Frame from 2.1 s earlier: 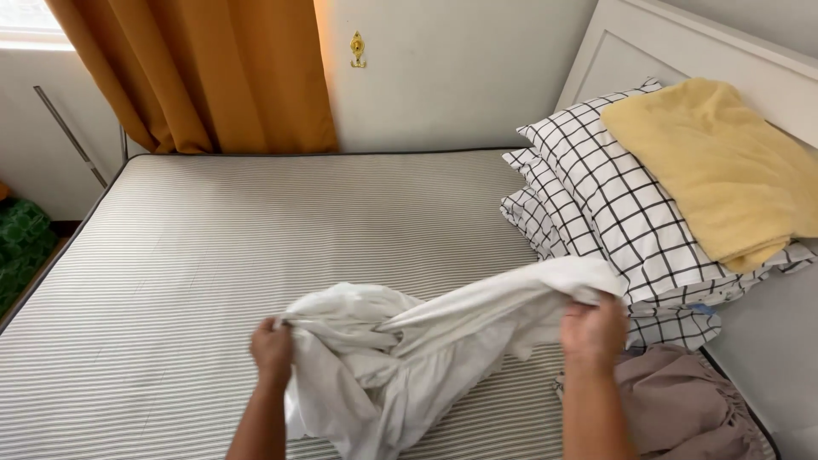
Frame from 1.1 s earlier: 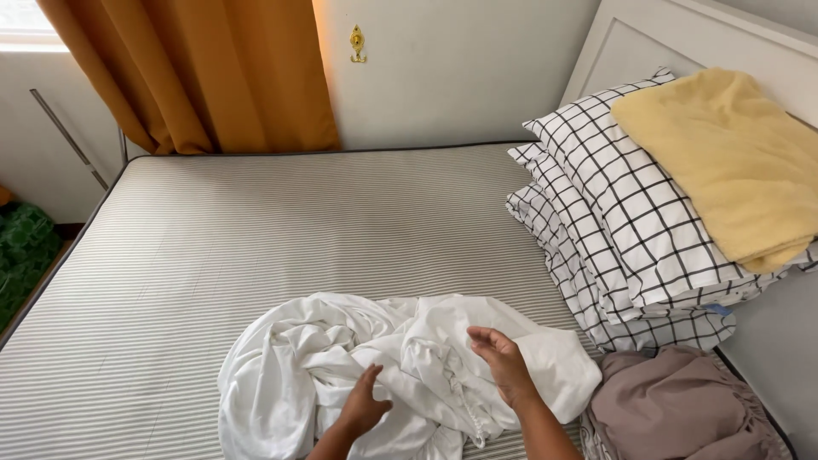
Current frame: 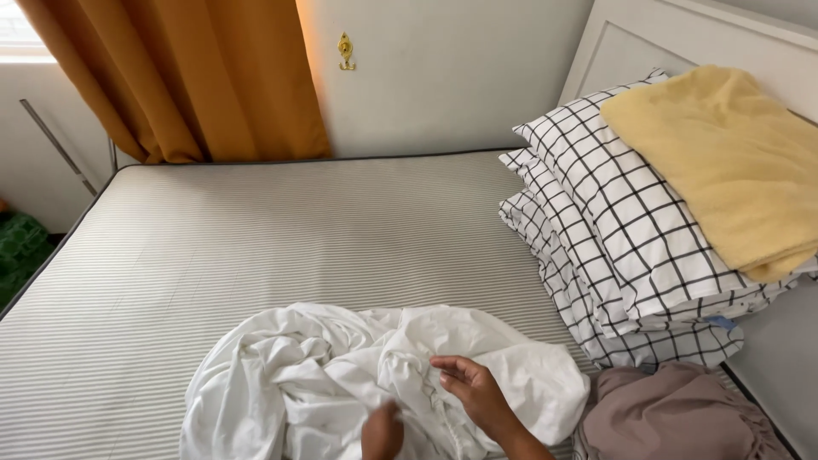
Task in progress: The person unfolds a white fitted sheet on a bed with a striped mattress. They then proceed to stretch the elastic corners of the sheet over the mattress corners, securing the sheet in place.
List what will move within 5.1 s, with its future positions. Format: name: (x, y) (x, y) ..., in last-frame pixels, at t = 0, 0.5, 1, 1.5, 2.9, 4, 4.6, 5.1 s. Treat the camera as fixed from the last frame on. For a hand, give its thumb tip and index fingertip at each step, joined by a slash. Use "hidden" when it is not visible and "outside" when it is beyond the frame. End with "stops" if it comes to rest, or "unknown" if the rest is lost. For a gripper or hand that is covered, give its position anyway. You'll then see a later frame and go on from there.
white fitted sheet: (377, 381) (395, 351) (336, 308) (400, 332) (406, 322) (413, 323) (426, 326) (392, 366)
left hand: (404, 429)/(401, 410) (388, 283)/(376, 276) (121, 199)/(130, 228) (423, 263)/(390, 186) (147, 253)/(150, 289) (379, 292)/(384, 225) (337, 333)/(311, 309) (264, 312)/(305, 287)
right hand: (442, 377)/(432, 363) (437, 341)/(437, 325) (553, 299)/(568, 304) (485, 203)/(463, 199) (689, 186)/(681, 193) (536, 193)/(528, 183) (621, 195)/(630, 179) (515, 284)/(504, 262)

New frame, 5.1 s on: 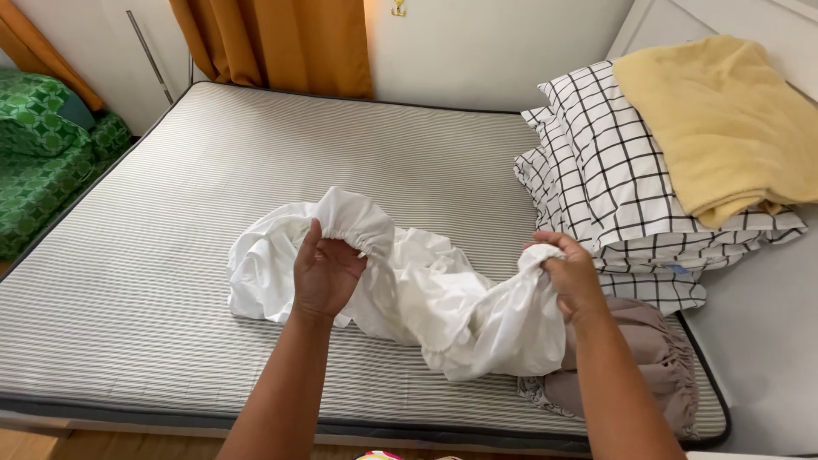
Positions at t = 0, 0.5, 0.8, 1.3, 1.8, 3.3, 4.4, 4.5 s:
white fitted sheet: (409, 291) (417, 288) (402, 288) (394, 294) (402, 261) (416, 279) (440, 299) (429, 285)
left hand: (312, 218)/(349, 206) (228, 226)/(252, 198) (419, 296)/(398, 286) (442, 301)/(427, 298) (275, 178)/(276, 166) (399, 257)/(410, 245) (415, 305)/(413, 295) (443, 300)/(444, 276)
right hand: (539, 257)/(533, 235) (599, 255)/(591, 246) (589, 267)/(538, 245) (554, 279)/(553, 259) (607, 276)/(614, 276) (553, 239)/(548, 238) (634, 266)/(635, 252) (569, 280)/(570, 250)

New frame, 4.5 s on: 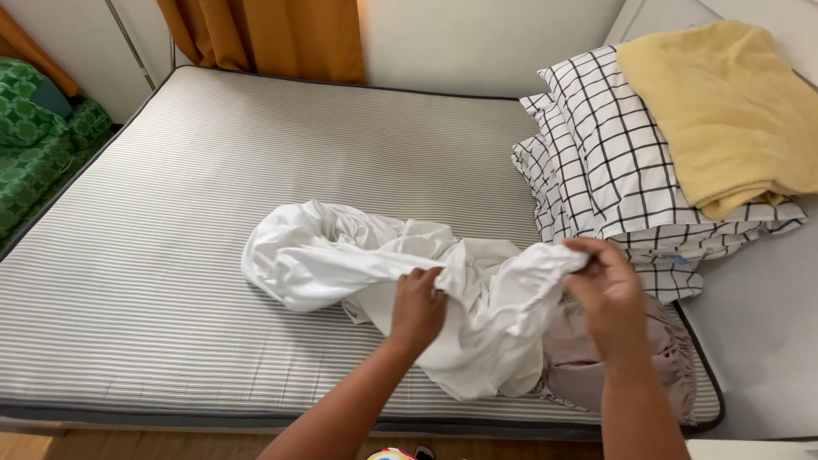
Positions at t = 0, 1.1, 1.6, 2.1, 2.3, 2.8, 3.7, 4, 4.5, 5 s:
white fitted sheet: (422, 281) (392, 287) (453, 256) (438, 264) (436, 262) (427, 281) (396, 313) (406, 313) (442, 312) (481, 296)
left hand: (436, 295)/(437, 270) (427, 225)/(423, 222) (216, 225)/(194, 212) (152, 194)/(152, 211) (161, 184)/(143, 177) (195, 204)/(158, 191) (244, 281)/(245, 279) (267, 271)/(273, 262) (328, 256)/(328, 232) (384, 209)/(407, 232)
right hand: (568, 276)/(569, 245) (441, 243)/(443, 224) (731, 169)/(739, 147) (730, 183)/(743, 161) (738, 190)/(752, 166) (700, 191)/(714, 188) (503, 295)/(499, 291) (546, 287)/(536, 287) (609, 290)/(590, 285) (620, 276)/(598, 281)

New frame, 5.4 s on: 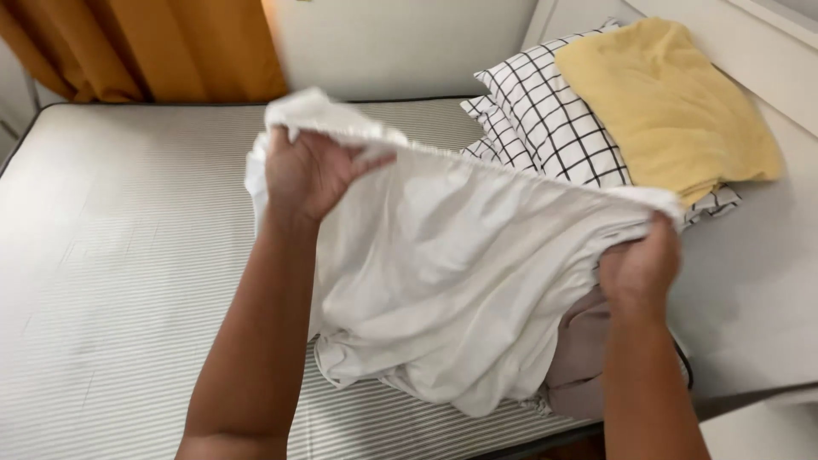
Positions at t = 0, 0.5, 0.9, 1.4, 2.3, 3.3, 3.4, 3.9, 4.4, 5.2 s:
white fitted sheet: (441, 262) (388, 278) (395, 324) (409, 346) (337, 376) outside outside outside (199, 359) (41, 453)
left hand: (271, 112)/(337, 96) (272, 198)/(296, 179) (209, 297)/(229, 293) (226, 301)/(252, 289) (302, 402)/(319, 436) outside outside outside unknown
right hand: (664, 206)/(645, 188) (474, 365)/(500, 340) (557, 459)/(567, 449) outside outside outside outside outside/(168, 453) outside outside

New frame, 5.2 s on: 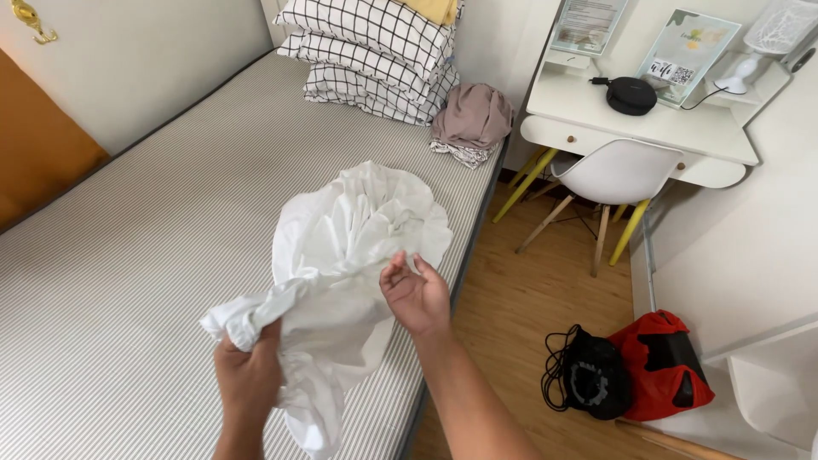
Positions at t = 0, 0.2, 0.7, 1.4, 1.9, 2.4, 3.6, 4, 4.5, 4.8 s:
white fitted sheet: (343, 275) (344, 267) (339, 293) (300, 213) (332, 271) (348, 277) (335, 302) (352, 334) (356, 349) (356, 361)
left hand: (277, 319)/(284, 311) (288, 316)/(282, 309) (184, 366)/(187, 362) outside (181, 287)/(223, 290) (208, 320)/(266, 298) (194, 387)/(221, 355) (201, 421)/(231, 386) outside outside
right hand: (409, 259)/(400, 260) (362, 287)/(350, 302) (451, 262)/(429, 262) (572, 185)/(542, 156) (460, 261)/(435, 255) (436, 323)/(419, 319) (405, 376)/(389, 368) (418, 415)/(399, 403) outside outside

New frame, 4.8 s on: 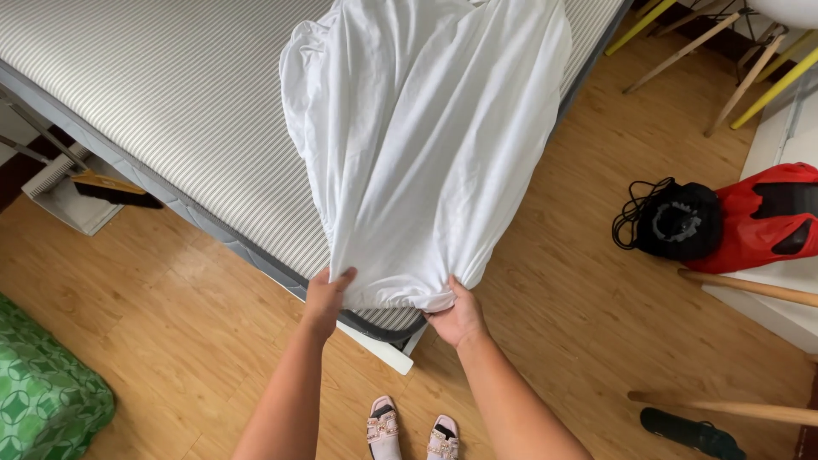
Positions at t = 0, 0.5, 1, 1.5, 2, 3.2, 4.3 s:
left hand: (353, 269)/(355, 264) (337, 298)/(340, 284) (330, 307)/(329, 285) (329, 286)/(325, 284) (323, 274)/(318, 277) (302, 243)/(306, 242) (249, 225)/(264, 219)
right hand: (453, 276)/(438, 274) (437, 290)/(427, 279) (437, 317)/(435, 310) (442, 314)/(442, 294) (429, 298)/(443, 277) (407, 302)/(412, 249) (350, 253)/(356, 247)

